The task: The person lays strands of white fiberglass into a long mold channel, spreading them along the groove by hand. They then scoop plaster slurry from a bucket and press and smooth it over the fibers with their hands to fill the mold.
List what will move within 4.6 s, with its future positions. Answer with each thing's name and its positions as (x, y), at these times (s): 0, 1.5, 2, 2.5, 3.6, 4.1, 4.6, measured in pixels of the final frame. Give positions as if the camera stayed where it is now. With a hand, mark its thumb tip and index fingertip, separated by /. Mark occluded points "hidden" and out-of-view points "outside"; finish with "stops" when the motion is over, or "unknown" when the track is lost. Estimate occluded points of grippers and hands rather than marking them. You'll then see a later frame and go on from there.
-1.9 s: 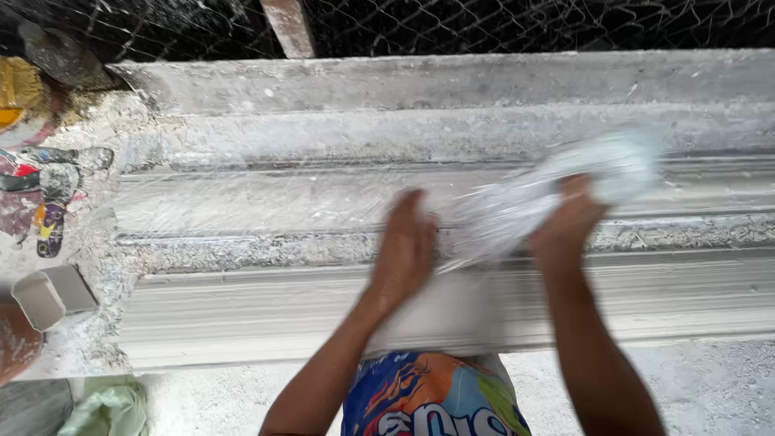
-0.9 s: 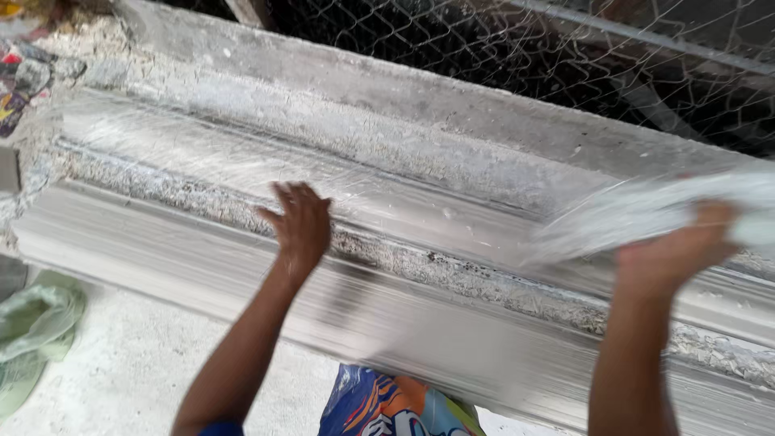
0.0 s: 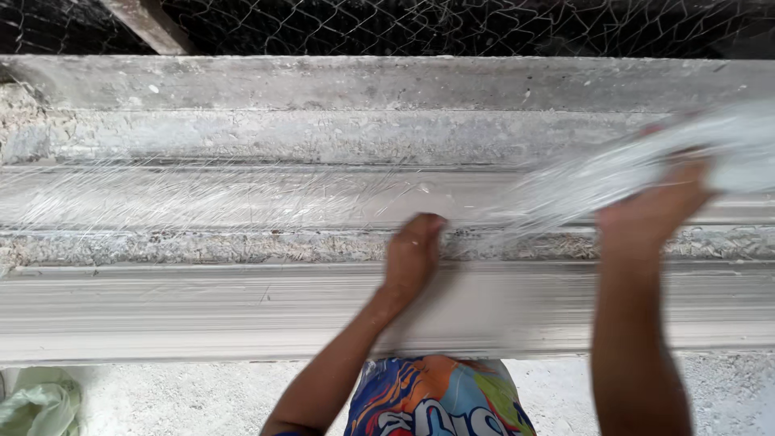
bundle of white fiberglass strands: (666, 157) (652, 183) (745, 188) outside outside outside outside
left hand: (438, 226)/(442, 224) (574, 235)/(559, 218) (594, 216)/(585, 207) (543, 202)/(512, 181) (508, 213)/(501, 191) (515, 214)/(507, 191) (618, 205)/(606, 205)
right hand: (706, 175)/(673, 135) (673, 173)/(687, 167) (740, 179)/(756, 164) outside outside outside outside

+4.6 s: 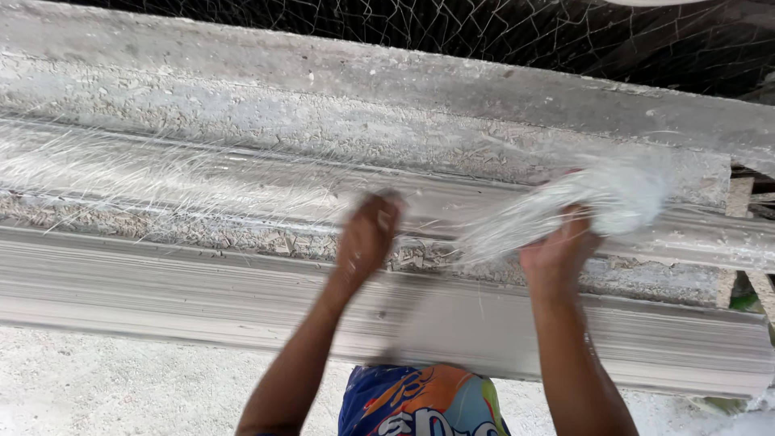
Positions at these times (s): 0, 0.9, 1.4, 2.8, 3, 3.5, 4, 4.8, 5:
bundle of white fiberglass strands: (581, 203) (570, 202) (569, 201) (557, 199) (556, 197) (552, 197) (553, 203) (569, 195) (586, 205)
left hand: (392, 210)/(394, 208) (328, 193)/(326, 191) (318, 176)/(319, 174) (329, 180)/(328, 182) (311, 152)/(309, 140) (316, 163)/(299, 168) (316, 155)/(313, 159) (398, 119)/(396, 119) (384, 124)/(386, 123)
right hand: (556, 199)/(589, 179) (568, 197)/(576, 188) (564, 194)/(573, 186) (550, 195)/(561, 182) (552, 190)/(565, 179) (547, 191)/(558, 179) (550, 196)/(561, 187) (563, 195)/(575, 186) (582, 196)/(601, 190)

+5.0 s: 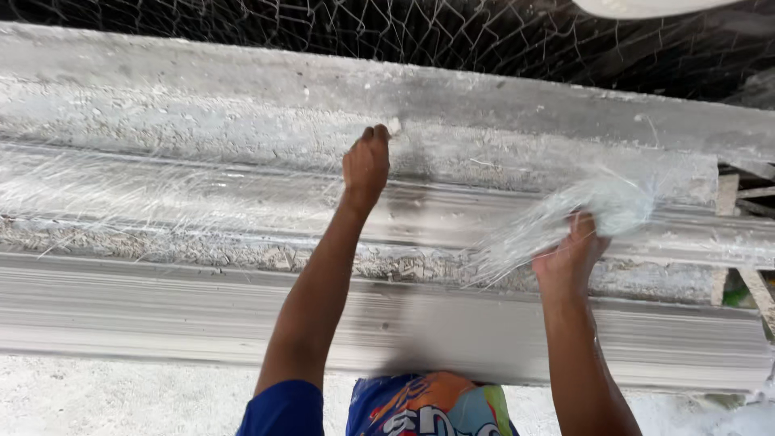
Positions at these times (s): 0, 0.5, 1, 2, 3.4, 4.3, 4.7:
bundle of white fiberglass strands: (579, 212) (590, 212) (488, 210) (692, 172) (651, 238) outside outside
left hand: (379, 137)/(380, 136) (332, 173)/(333, 176) (417, 254)/(420, 227) (380, 216)/(365, 209) (583, 288)/(586, 272) (541, 239)/(528, 225) (577, 236)/(574, 235)
right hand: (575, 204)/(592, 197) (590, 212)/(602, 209) (459, 218)/(479, 205) (709, 183)/(663, 158) (660, 241)/(638, 222) outside outside

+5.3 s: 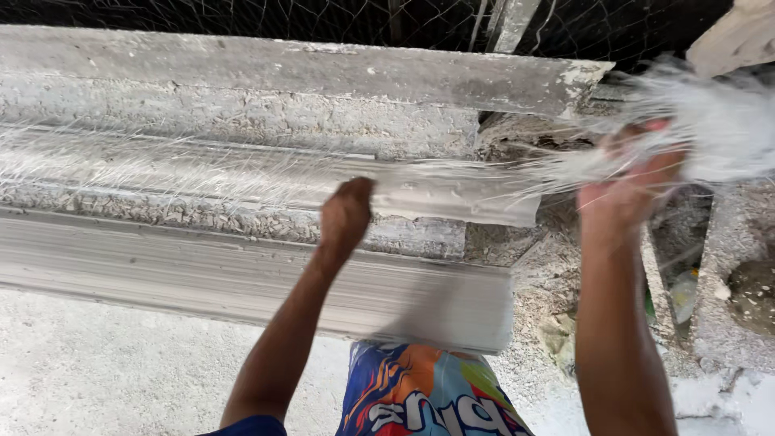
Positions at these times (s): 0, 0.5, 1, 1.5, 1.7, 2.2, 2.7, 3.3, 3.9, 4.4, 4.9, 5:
bundle of white fiberglass strands: (684, 131) (588, 180) (578, 179) (583, 184) (582, 185) (588, 182) (585, 186) (588, 192) (589, 192) (596, 194) (591, 153) (622, 132)
left hand: (360, 186)/(369, 189) (393, 218)/(405, 187) (392, 207)/(407, 182) (400, 193)/(406, 187) (405, 188)/(405, 183) (418, 162)/(419, 167) (427, 166)/(426, 157) (424, 201)/(424, 195) (444, 206)/(451, 194) (456, 210)/(465, 194) (412, 204)/(415, 211) (383, 193)/(382, 201)
right hand: (683, 141)/(656, 140) (587, 181)/(568, 182) (567, 176)/(552, 187) (570, 183)/(557, 193) (568, 181)/(559, 196) (581, 183)/(565, 187) (575, 190)/(562, 195) (572, 190)/(562, 199) (577, 192)/(564, 200) (582, 196)/(569, 203) (582, 150)/(557, 149) (617, 141)/(597, 137)

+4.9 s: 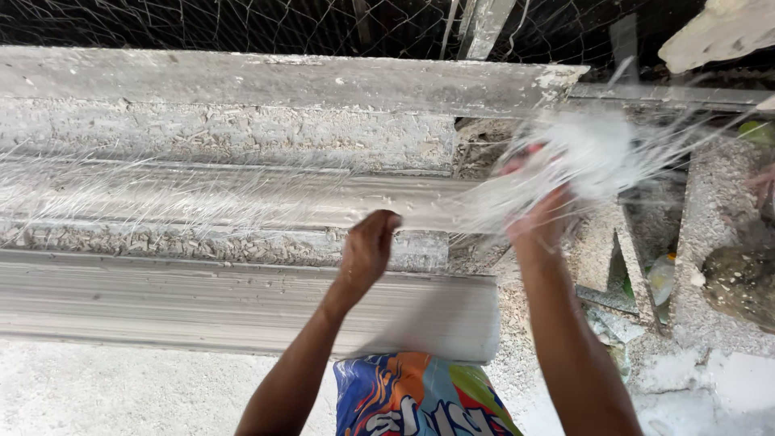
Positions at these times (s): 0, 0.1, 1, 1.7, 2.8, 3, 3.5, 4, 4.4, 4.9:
bundle of white fiberglass strands: (575, 160) (606, 137) (522, 191) (580, 190) outside (659, 207) outside outside (740, 215) (685, 233)
left hand: (394, 218)/(398, 224) (363, 207)/(363, 214) (391, 223)/(396, 207) (444, 234)/(451, 239) (487, 218)/(464, 194) (524, 231)/(523, 234) (485, 213)/(475, 195) (479, 188)/(464, 187) (524, 212)/(522, 220) (540, 228)/(527, 194)
right hand: (565, 158)/(540, 155) (601, 147)/(580, 142) (512, 192)/(493, 178) (584, 185)/(558, 172) (715, 175)/(691, 160) (643, 198)/(622, 180) (761, 261)/(738, 232) outside (741, 198)/(723, 176) (682, 218)/(664, 194)

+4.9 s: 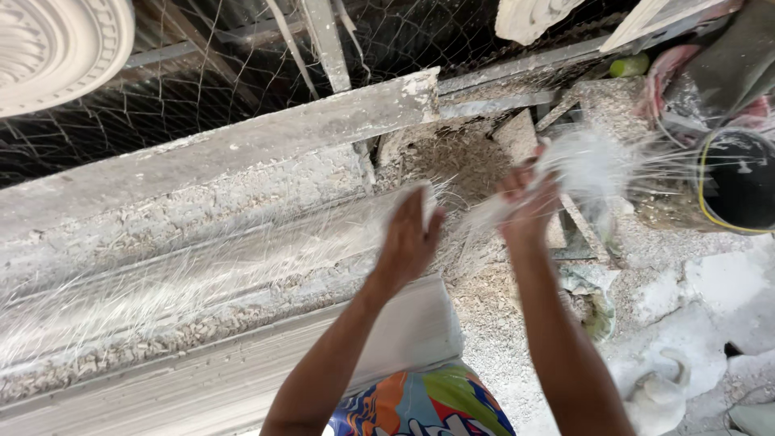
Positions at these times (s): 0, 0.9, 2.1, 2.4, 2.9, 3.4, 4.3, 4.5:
bundle of white fiberglass strands: (567, 172) (496, 170) (123, 287) (97, 209) (87, 227) outside outside outside
left hand: (442, 213)/(425, 186) (403, 236)/(407, 242) (74, 338)/(83, 330) outside/(2, 348) outside outside outside outside
right hand: (559, 161)/(538, 145) (491, 159)/(476, 157) (115, 270)/(110, 268) (87, 199)/(79, 182) (82, 214)/(79, 211) outside outside outside

